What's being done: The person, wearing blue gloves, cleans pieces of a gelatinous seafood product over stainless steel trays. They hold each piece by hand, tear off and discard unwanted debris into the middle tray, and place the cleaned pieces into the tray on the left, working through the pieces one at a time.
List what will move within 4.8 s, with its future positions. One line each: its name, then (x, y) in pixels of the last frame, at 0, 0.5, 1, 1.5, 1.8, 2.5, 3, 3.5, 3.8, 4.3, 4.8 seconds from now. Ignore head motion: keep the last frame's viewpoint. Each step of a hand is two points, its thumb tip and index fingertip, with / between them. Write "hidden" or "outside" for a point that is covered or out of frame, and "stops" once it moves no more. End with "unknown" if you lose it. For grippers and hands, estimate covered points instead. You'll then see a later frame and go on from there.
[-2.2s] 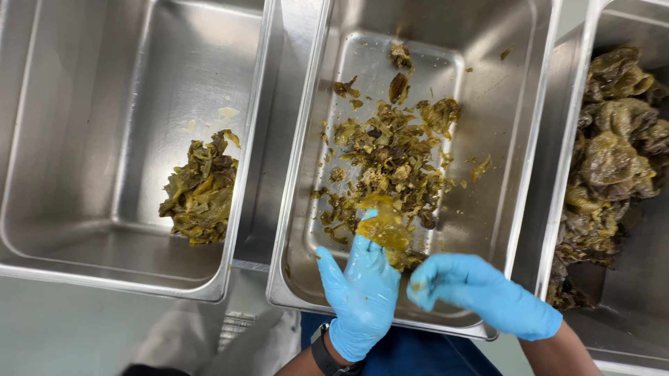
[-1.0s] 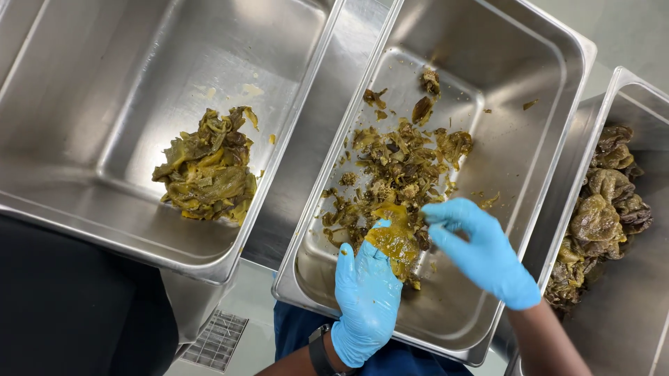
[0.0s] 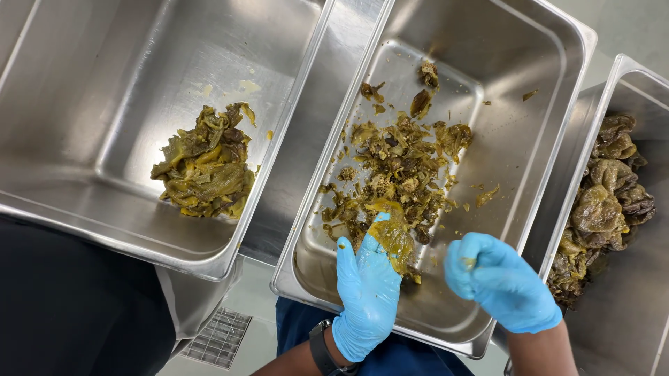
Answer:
yellow-green gelatinous piece: (393, 232) (393, 232) (397, 225) (400, 226) (404, 231) (411, 248) (428, 243) (414, 247) (410, 239) (416, 243) (406, 243)
left hand: (341, 240)/(387, 214) (350, 242)/(394, 216) (353, 248)/(394, 217) (357, 248)/(397, 220) (355, 246)/(398, 217) (365, 241)/(400, 225) (371, 240)/(402, 224) (389, 238)/(421, 224) (392, 243)/(415, 227) (364, 248)/(393, 238) (346, 240)/(401, 220)
right hand: (452, 273)/(440, 260) (419, 256)/(405, 226) (409, 278)/(400, 262) (412, 283)/(397, 257) (418, 300)/(408, 289) (443, 253)/(432, 225) (471, 247)/(455, 233) (452, 246)/(442, 226) (443, 251)/(428, 234) (452, 270)/(444, 256) (443, 282)/(444, 255)

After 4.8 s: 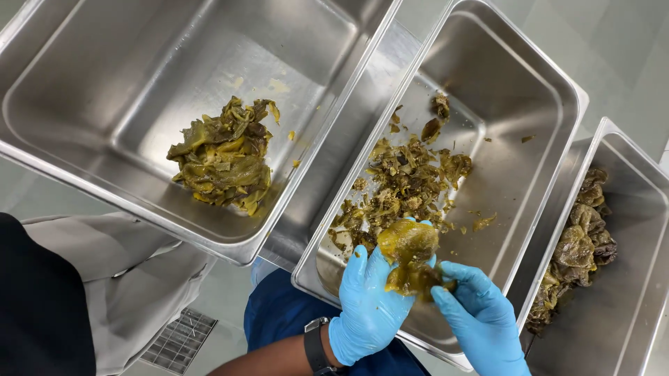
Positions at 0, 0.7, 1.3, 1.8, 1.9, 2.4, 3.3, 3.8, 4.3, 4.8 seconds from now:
yellow-green gelatinous piece: (410, 256) (415, 254) (410, 259) (407, 253) (406, 254) (411, 252) (419, 269) (395, 260) (405, 251) (412, 249)
left hand: (357, 246)/(410, 232) (358, 261)/(411, 247) (374, 271)/(414, 254) (401, 256)/(421, 258) (397, 255)/(420, 254) (411, 262)/(424, 257) (408, 266)/(419, 262) (373, 254)/(382, 245) (367, 239)/(383, 239) (390, 241)/(408, 226)
right hand: (439, 297)/(441, 272) (426, 285)/(438, 261) (412, 271)/(417, 257) (414, 263)/(417, 252) (414, 262)/(418, 251) (420, 258)/(423, 247) (440, 242)/(442, 233) (478, 255)/(469, 244) (463, 252)/(460, 235) (425, 252)/(419, 241)

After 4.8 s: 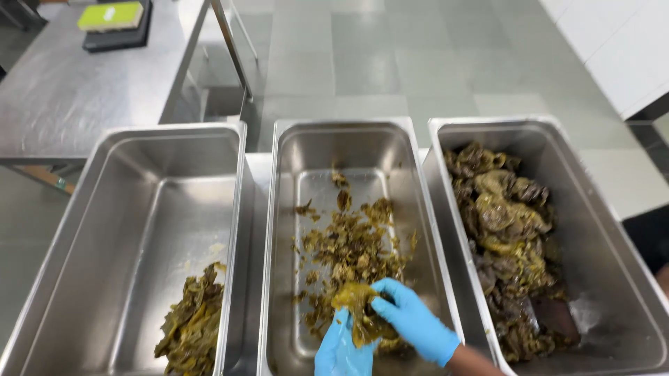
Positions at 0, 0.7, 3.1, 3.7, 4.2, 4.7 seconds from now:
yellow-green gelatinous piece: (361, 310) (370, 321) (339, 348) (345, 340) (339, 330) (354, 364)
left hand: (334, 316)/(351, 293) (326, 325)/(366, 296) unknown
right hand: (371, 306)/(365, 300) (369, 325)/(359, 322) (358, 320)/(358, 305) (358, 317)/(360, 306) (375, 333)/(369, 311) (386, 345)/(377, 330)

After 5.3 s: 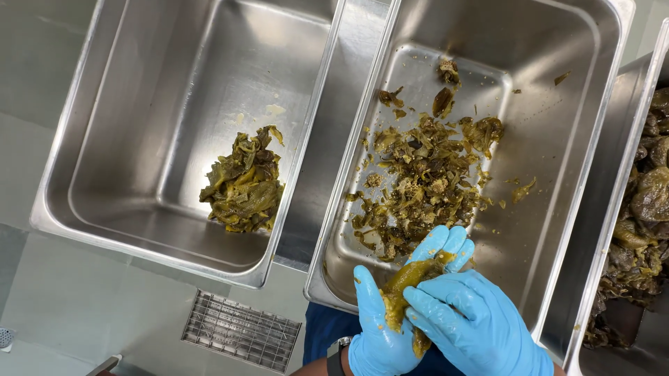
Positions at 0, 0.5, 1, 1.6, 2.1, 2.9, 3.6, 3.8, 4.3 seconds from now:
yellow-green gelatinous piece: (406, 292) (411, 296) (410, 289) (401, 275) (408, 279) stops
left hand: (352, 275)/(436, 252) (356, 261)/(446, 250) (342, 262)/(430, 217) (341, 248)/(402, 204) (356, 263)/(413, 216) (349, 260)/(418, 221) (351, 263)/(415, 221) (348, 260)/(411, 223) (353, 279)/(404, 238)
right hand: (412, 321)/(412, 299) (429, 303)/(425, 289) (460, 290)/(450, 260) (452, 271)/(448, 239) (441, 270)/(460, 224) (467, 268)/(468, 241) (482, 256)/(472, 245) (463, 275)/(464, 252) (457, 271)/(472, 254)

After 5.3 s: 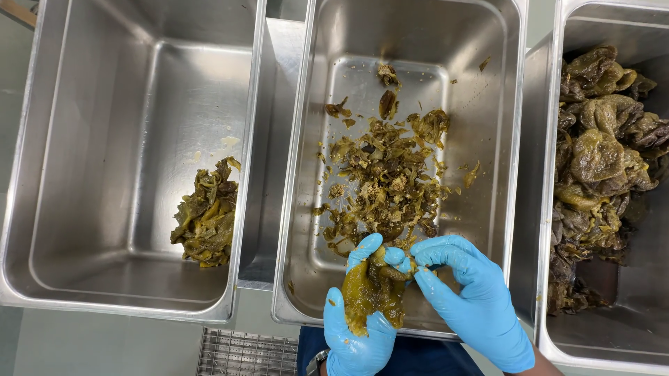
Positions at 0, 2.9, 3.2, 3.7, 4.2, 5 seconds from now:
yellow-green gelatinous piece: (374, 290) (386, 290) (390, 294) (384, 296) (378, 304) (370, 303)
right hand: (421, 276)/(418, 258) (440, 266)/(431, 244) (432, 275)/(440, 257) (454, 264)/(451, 222) (427, 275)/(435, 234) (439, 276)/(436, 240)

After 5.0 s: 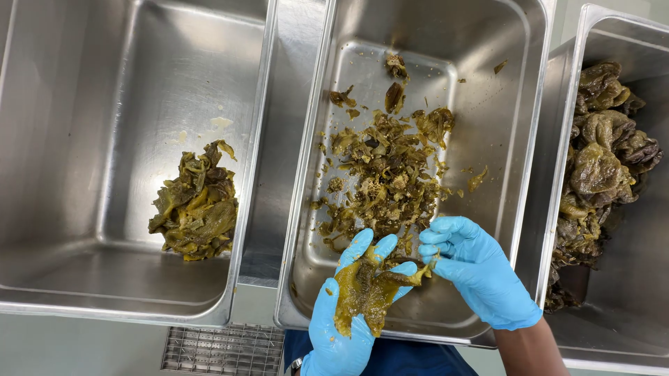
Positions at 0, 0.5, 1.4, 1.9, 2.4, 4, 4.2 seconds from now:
yellow-green gelatinous piece: (368, 290) (348, 293) (351, 289) (333, 290) (340, 288) (387, 284) hidden
left hand: (323, 281)/(362, 238) (308, 287)/(353, 237) (284, 272)/(349, 225) (258, 306)/(318, 225) outside/(344, 321) unknown
right hand: (436, 263)/(435, 227) (555, 250)/(557, 226) (460, 237)/(410, 224) (506, 246)/(497, 258) (399, 246)/(387, 228) (413, 267)/(415, 242) (420, 240)/(426, 219)

